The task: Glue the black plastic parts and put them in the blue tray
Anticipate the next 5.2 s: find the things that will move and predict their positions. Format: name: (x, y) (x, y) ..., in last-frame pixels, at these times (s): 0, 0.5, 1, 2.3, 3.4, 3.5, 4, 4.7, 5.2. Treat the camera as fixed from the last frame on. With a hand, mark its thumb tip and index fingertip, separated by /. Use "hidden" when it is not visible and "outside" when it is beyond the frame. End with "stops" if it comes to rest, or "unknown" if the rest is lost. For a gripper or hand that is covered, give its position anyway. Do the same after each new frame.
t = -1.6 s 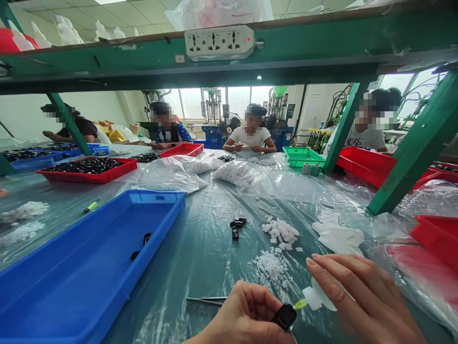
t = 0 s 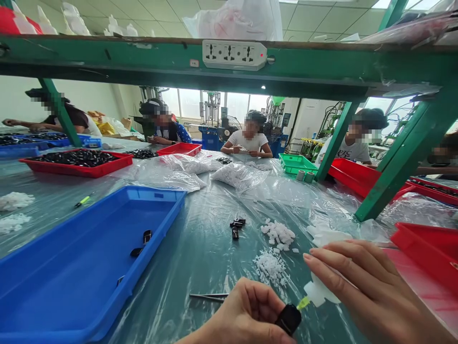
small black plastic part: (288, 319) (287, 314) (291, 329) (289, 307) (288, 308) (287, 307) (284, 302) (287, 316) (289, 319)
left hand: outside/(288, 325) outside/(286, 321) outside/(291, 336) (295, 316)/(298, 321) (293, 328)/(287, 282) (292, 325)/(286, 279) (291, 319)/(285, 278) (294, 336)/(286, 289) (297, 339)/(289, 291)
right hand: (341, 297)/(307, 267) (341, 300)/(310, 263) (335, 287)/(306, 275) (336, 285)/(308, 264) (330, 275)/(308, 267) (332, 276)/(309, 265) (335, 279)/(308, 262) (322, 276)/(305, 274) (324, 278)/(305, 274)

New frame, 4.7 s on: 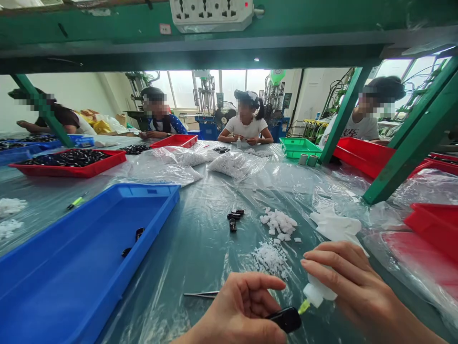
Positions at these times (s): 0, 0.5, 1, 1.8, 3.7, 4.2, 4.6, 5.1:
white glue bottle with yellow nozzle: (319, 289) (320, 291) (319, 284) (316, 258) stops
small black plastic part: (286, 320) (288, 324) (284, 311) (264, 273) hidden hidden hidden (265, 275)
left hand: outside/(285, 287) outside/(288, 290) (288, 332)/(284, 286) (279, 289)/(266, 270) unknown
right hand: (325, 273)/(306, 270) (328, 276)/(306, 271) (336, 269)/(307, 264) (301, 261)/(301, 248) (328, 236)/(321, 237) (325, 241)/(321, 243) (326, 245)/(323, 248) (309, 289)/(300, 293)

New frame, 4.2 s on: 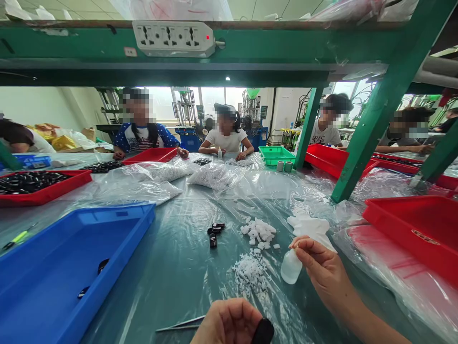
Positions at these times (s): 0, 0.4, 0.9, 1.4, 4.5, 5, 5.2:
small black plastic part: hidden hidden (242, 295) (249, 304) hidden hidden hidden
small black plastic part: (213, 241) (213, 241) (213, 241) (213, 241) hidden hidden (251, 291)
right hand: (297, 248)/(295, 251) (298, 252)/(297, 255) (286, 301)/(277, 307) (273, 319)/(274, 340) unknown

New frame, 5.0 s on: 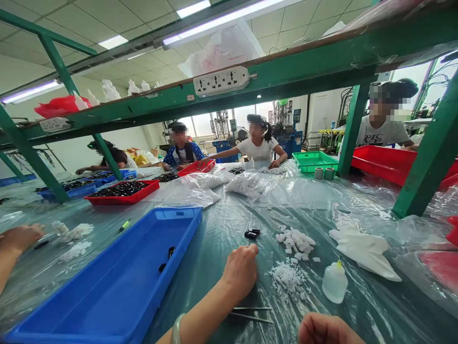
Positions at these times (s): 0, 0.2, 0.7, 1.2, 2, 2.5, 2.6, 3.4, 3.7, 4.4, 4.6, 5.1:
white glue bottle with yellow nozzle: (335, 283) (335, 283) (335, 283) (335, 283) (334, 275) (335, 275) (335, 274) (336, 273) (331, 275) (326, 277) stops
small black plastic part: hidden (289, 288) (307, 326) (297, 304) (293, 294) (296, 305) (297, 308) (299, 311) (301, 311) (303, 319) stops
left hand: (257, 260)/(259, 258) (280, 298)/(285, 284) outside/(307, 313) (311, 324)/(299, 296) (306, 310)/(299, 298) (309, 327)/(305, 312) (310, 329)/(306, 318) (312, 335)/(310, 323) (310, 336)/(310, 323) outside/(314, 336) outside/(314, 337) outside/(315, 340)

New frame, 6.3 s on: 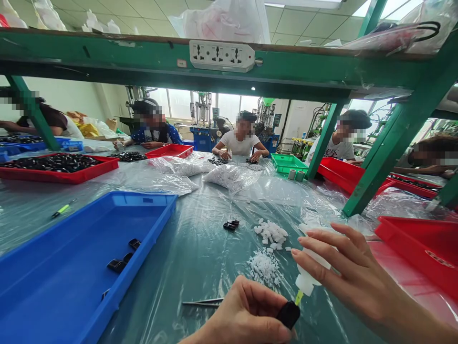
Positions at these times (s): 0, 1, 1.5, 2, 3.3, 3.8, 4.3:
white glue bottle with yellow nozzle: (311, 270) (318, 279) (316, 269) (308, 273) stops
small black plastic part: (288, 315) (286, 310) (283, 306) (276, 302) (265, 289) (271, 296) (278, 304)
left hand: (295, 341)/(298, 332) (290, 332)/(295, 328) (293, 330)/(293, 315) (272, 317)/(276, 306) (265, 298)/(265, 290) unknown
right hand: (325, 271)/(295, 259) (334, 278)/(304, 260) (318, 266)/(302, 251) (300, 282)/(295, 261) (280, 304)/(282, 325) (292, 287)/(293, 304) (298, 292)/(289, 301)

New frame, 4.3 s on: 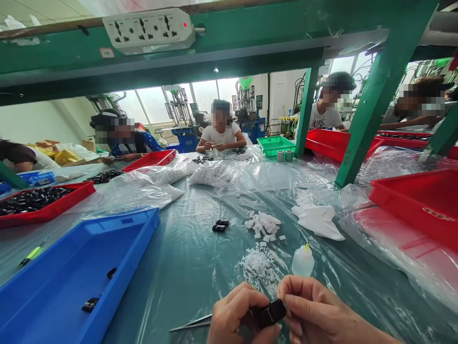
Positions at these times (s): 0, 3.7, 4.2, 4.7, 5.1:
small black plastic part: (219, 228) hidden (255, 292) (274, 315) (276, 316)
left hand: (271, 324)/(269, 314) (229, 247)/(225, 242) (259, 284)/(262, 289) (278, 311)/(284, 308) (275, 306)/(286, 312)

